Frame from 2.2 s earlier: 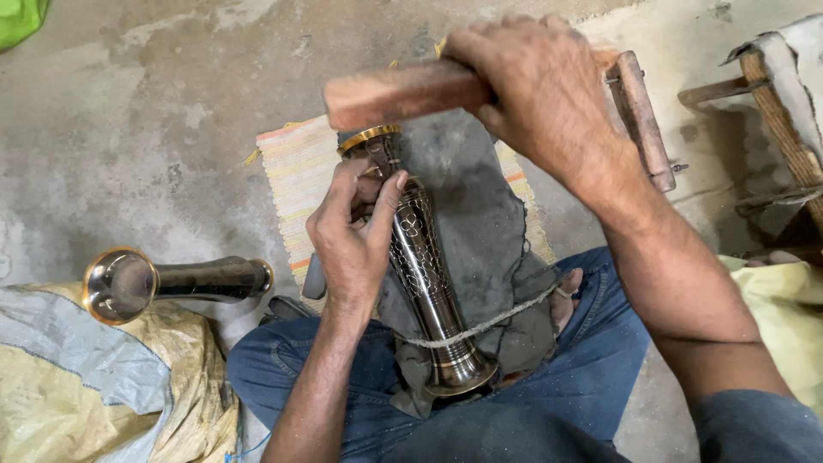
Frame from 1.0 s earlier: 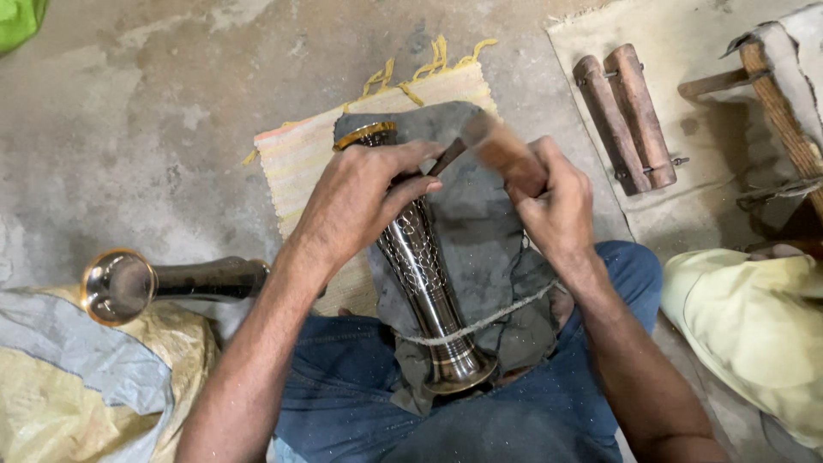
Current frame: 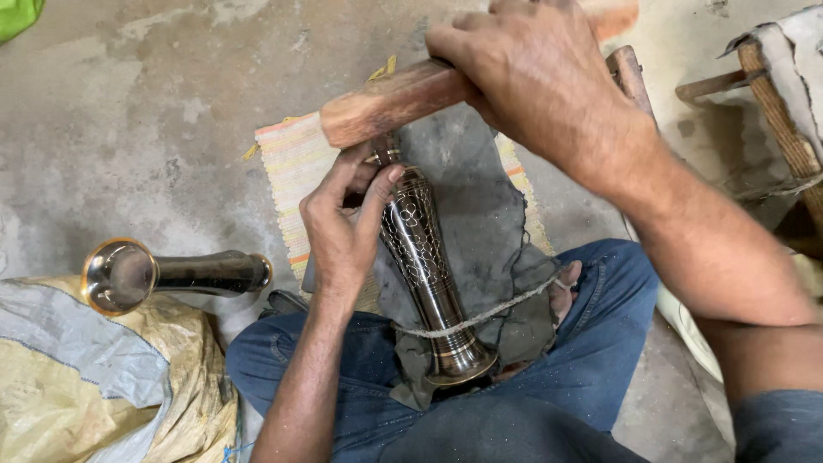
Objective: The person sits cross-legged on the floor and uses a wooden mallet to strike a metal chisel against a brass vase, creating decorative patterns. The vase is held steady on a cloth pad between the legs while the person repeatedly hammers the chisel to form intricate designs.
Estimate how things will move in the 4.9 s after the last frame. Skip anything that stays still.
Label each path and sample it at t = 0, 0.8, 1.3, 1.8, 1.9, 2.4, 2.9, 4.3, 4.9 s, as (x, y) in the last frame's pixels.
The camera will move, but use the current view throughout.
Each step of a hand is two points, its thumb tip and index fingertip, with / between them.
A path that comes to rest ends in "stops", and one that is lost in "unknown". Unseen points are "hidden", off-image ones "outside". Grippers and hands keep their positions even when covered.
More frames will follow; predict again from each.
wooden stick mallet: (457, 77) (423, 94) (496, 129) (529, 184) (513, 184) (476, 89) (392, 93) (501, 146) (498, 161)
small metal chisel: (379, 159) (374, 162) (417, 160) (440, 190) (436, 190) (382, 160) (353, 186) (407, 174) (413, 184)
left hand: (393, 172)/(367, 138) (395, 183)/(368, 153) (419, 185)/(414, 143) (431, 210)/(446, 179) (429, 209)/(442, 177) (390, 181)/(374, 143) (368, 186)/(339, 164) (412, 194)/(408, 153) (412, 205)/(412, 166)
right hand: (462, 82)/(461, 53) (426, 91)/(420, 58) (504, 155)/(512, 130) (511, 176)/(528, 173) (511, 180)/(524, 173) (478, 112)/(481, 76) (397, 80)/(387, 63) (515, 147)/(518, 138) (509, 168)/(515, 149)

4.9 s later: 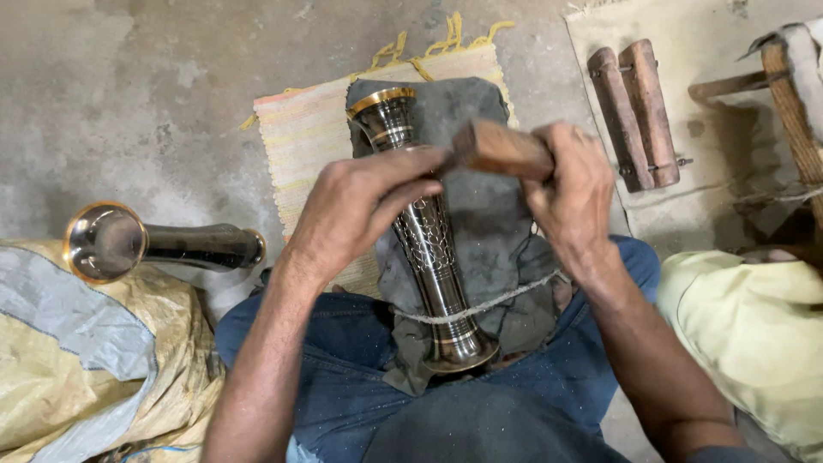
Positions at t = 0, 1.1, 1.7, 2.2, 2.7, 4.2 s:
wooden stick mallet: (521, 154) (347, 95) (354, 68) (489, 64) (545, 112) (352, 78)
small metal chisel: (437, 171) (355, 178) (363, 178) (403, 154) (434, 157) (353, 165)
left hand: (434, 193)/(438, 152) (375, 180)/(350, 173) (382, 181)/(351, 167) (409, 171)/(393, 132) (430, 190)/(431, 146) (366, 172)/(348, 147)
right hand: (531, 162)/(540, 142) (379, 26)/(366, 28) (407, 34)/(377, 20) (496, 72)/(495, 33) (535, 127)/(541, 116) (379, 42)/(364, 32)

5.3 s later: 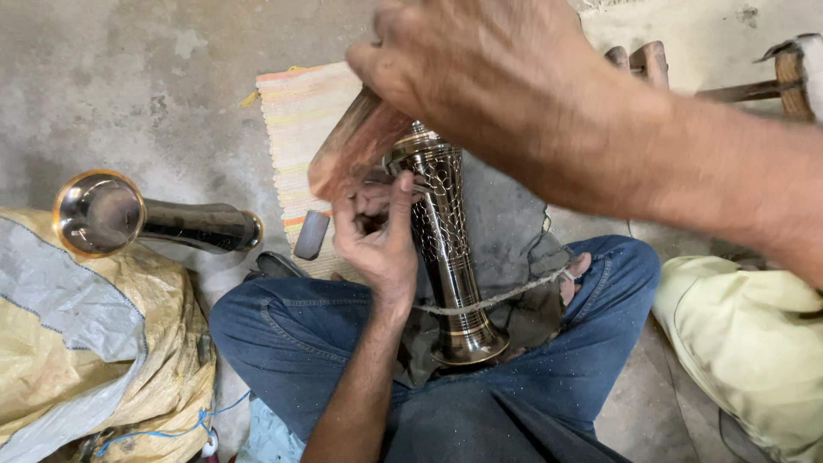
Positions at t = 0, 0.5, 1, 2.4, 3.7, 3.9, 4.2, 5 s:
wooden stick mallet: (383, 113) (452, 56) (523, 55) (573, 198) (561, 215) (558, 212) (585, 179) (522, 93)
small metal chisel: (383, 180) (389, 168) (430, 152) (473, 197) (483, 216) (482, 209) (478, 187) (399, 170)
left hand: (403, 178)/(374, 172) (410, 177)/(386, 156) (437, 175)/(421, 140) (463, 216)/(485, 183) (464, 226)/(491, 211) (466, 222)/(490, 203) (461, 209)/(480, 176) (420, 179)/(396, 160)
right hand: (417, 82)/(402, 56) (469, 54)/(463, 24) (544, 74)/(530, 32) (558, 168)/(579, 163) (558, 178)/(582, 183) (555, 176)/(581, 181) (551, 166)/(576, 164) (520, 101)/(520, 76)

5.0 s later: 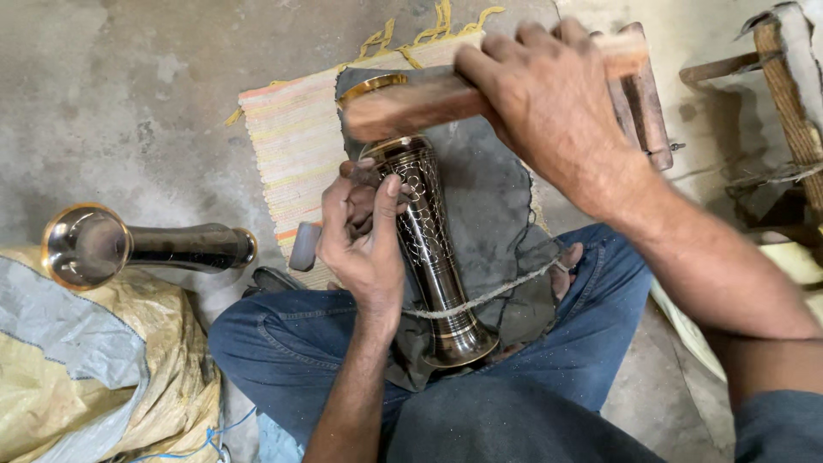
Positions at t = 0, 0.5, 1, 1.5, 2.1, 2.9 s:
wooden stick mallet: (486, 87) (440, 89) (497, 81) (533, 162) (539, 187) (541, 192)
small metal chisel: (370, 179) (380, 177) (424, 149) (452, 181) (459, 192) (469, 198)
left hand: (392, 186)/(366, 170) (401, 184)/(370, 162) (427, 176)/(409, 137) (448, 205)/(457, 168) (448, 210)/(461, 177) (460, 214)/(478, 186)
right hand: (485, 96)/(481, 71) (447, 75)/(449, 54) (508, 110)/(502, 68) (522, 161)/(539, 156) (537, 188)/(548, 171) (541, 172)/(551, 175)

